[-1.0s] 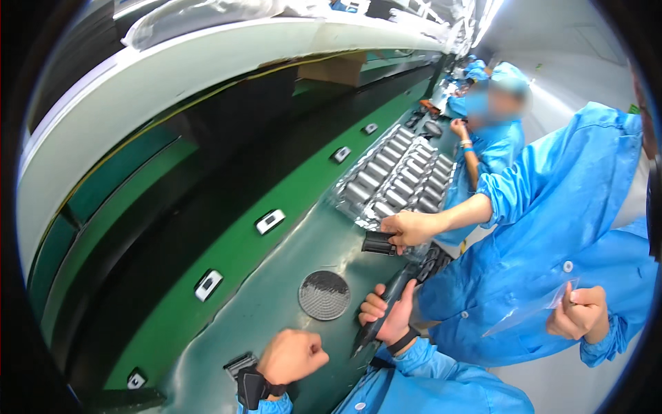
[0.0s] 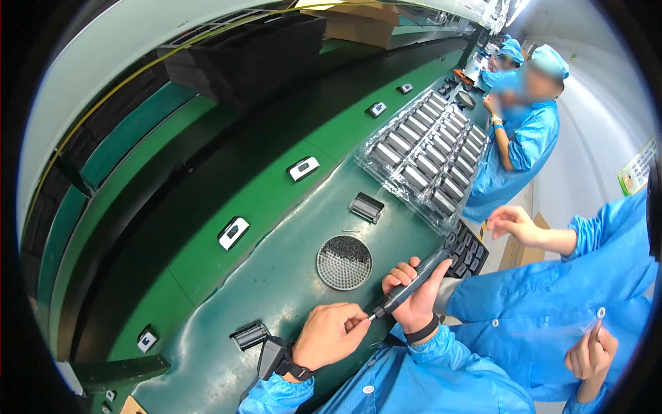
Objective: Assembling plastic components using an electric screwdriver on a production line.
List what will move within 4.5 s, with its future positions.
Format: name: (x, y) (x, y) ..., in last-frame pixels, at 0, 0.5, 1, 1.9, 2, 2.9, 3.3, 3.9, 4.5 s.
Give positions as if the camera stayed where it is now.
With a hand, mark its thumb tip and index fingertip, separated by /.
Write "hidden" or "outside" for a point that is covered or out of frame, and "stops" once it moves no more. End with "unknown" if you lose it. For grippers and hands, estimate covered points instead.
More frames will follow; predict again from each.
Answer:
black electric screwdriver: (413, 284) (426, 280) (424, 260) (451, 263) (451, 264) (445, 290) (447, 299) (449, 309) (442, 329)
left hand: (370, 322)/(364, 317) (349, 312)/(343, 310) (373, 292)/(362, 276) (440, 268)/(434, 251) (441, 270)/(433, 253) (438, 286)/(430, 276) (461, 273)/(462, 267) (440, 286)/(441, 278) (404, 248)/(400, 244)
right hand: (451, 259)/(419, 264) (451, 251)/(423, 264) (464, 248)/(429, 247) (452, 274)/(433, 245) (452, 275)/(432, 250) (439, 284)/(425, 275) (443, 283)/(429, 275) (438, 289)/(421, 301) (428, 304)/(416, 311)

